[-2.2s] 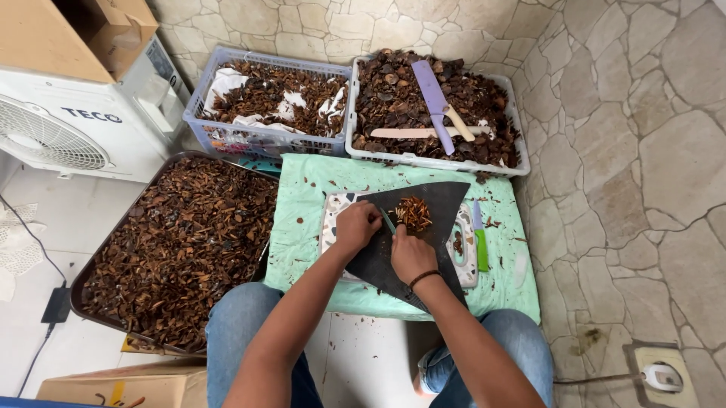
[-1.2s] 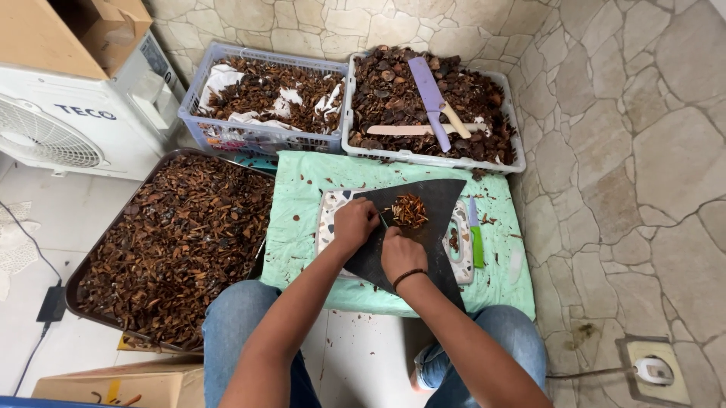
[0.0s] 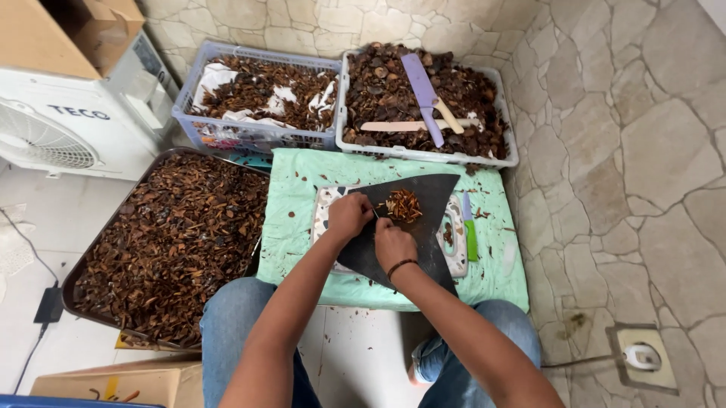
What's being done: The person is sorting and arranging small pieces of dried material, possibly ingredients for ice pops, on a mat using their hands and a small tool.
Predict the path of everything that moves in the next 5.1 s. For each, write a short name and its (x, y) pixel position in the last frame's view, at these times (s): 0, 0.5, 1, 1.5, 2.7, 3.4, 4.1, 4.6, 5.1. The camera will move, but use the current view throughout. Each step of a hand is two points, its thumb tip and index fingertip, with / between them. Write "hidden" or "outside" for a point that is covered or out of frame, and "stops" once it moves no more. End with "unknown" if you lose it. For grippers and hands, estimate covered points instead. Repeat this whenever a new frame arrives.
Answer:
right hand: (384, 234)/(391, 226) (385, 230)/(393, 232) (388, 232)/(396, 239) (386, 238)/(394, 242) (383, 239)/(394, 234) (389, 235)/(397, 242) (381, 233)/(389, 240) stops

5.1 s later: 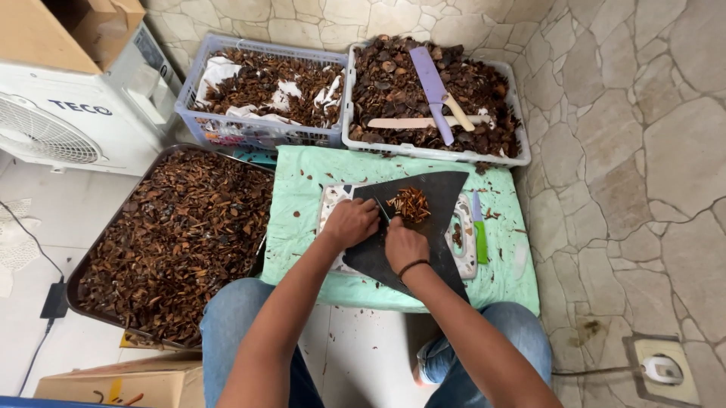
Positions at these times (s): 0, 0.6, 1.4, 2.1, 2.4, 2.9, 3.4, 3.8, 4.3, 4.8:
small teal knife: (386, 215) (388, 221) (392, 219) (443, 208) (443, 215) (435, 215) (442, 216) (439, 217) stops
small dried brown piece: (379, 210) (381, 210) (382, 210) (388, 208) (384, 205) (397, 206) hidden hidden hidden hidden
left hand: (378, 223)/(373, 217) (377, 224)/(372, 220) (377, 222)/(378, 211) (383, 216)/(384, 211) (377, 209)/(377, 203) (383, 212)/(394, 203) (316, 182)/(311, 162) (177, 229)/(168, 211) (178, 236)/(173, 230) (185, 255)/(176, 238)
right hand: (390, 230)/(398, 233) (395, 239)/(400, 237) (396, 231)/(404, 234) (441, 218)/(450, 222) (439, 223)/(449, 221) (431, 224)/(440, 218) (440, 222)/(448, 219) (433, 222)/(445, 221) (431, 223)/(442, 216) (427, 228)/(441, 220)

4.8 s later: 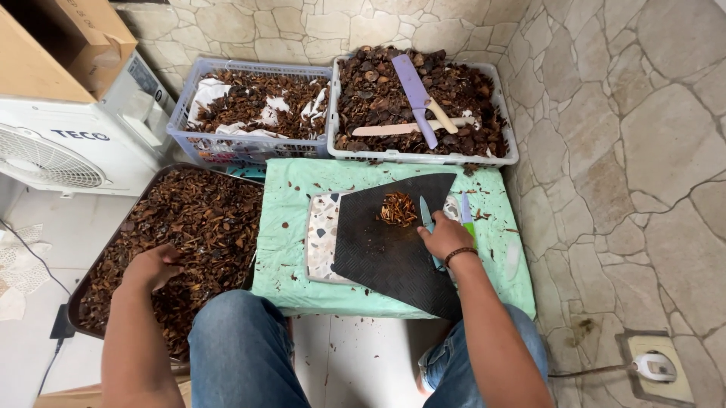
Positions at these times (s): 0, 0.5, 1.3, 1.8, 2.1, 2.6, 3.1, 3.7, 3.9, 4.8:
small teal knife: (428, 221) (428, 221) (429, 216) (387, 232) (398, 225) (392, 232) (390, 231) stops
dried brown peel slice: hidden hidden (156, 226) (336, 196) (366, 212) (367, 214) (368, 215) (374, 214) stops
left hand: (186, 269)/(177, 253) (180, 261)/(178, 253) (165, 229)/(160, 227) (329, 199)/(339, 193) (364, 212)/(365, 209) (365, 217)/(366, 207) (364, 218)/(365, 210) (371, 217)/(373, 214) stops
right hand: (420, 229)/(436, 221) (421, 230)/(436, 220) (428, 232)/(435, 212) (398, 245)/(389, 228) (405, 241)/(402, 224) (397, 247)/(395, 232) (393, 246)/(397, 229) (394, 246)/(399, 232) (393, 247)/(399, 233) (390, 241)/(394, 232)

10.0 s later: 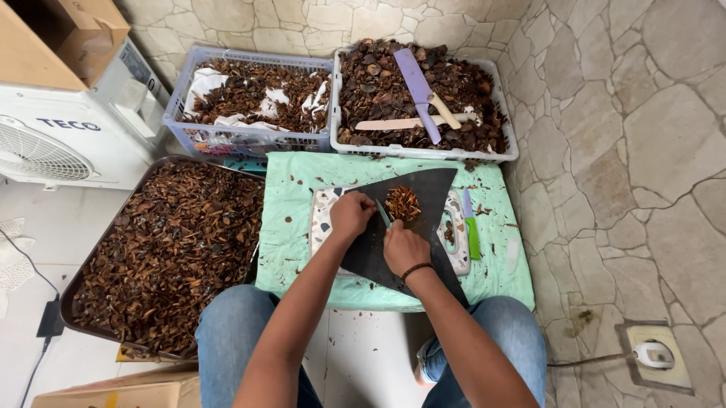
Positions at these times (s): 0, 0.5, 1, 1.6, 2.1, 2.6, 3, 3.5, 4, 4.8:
right hand: (388, 229)/(396, 235) (390, 229)/(397, 236) (389, 228)/(396, 229) (383, 230)/(391, 222) (387, 229)/(392, 227) (391, 233)/(398, 238) (391, 235)/(400, 235) (394, 232)/(403, 236) (391, 233)/(398, 237) (387, 234)/(394, 237)

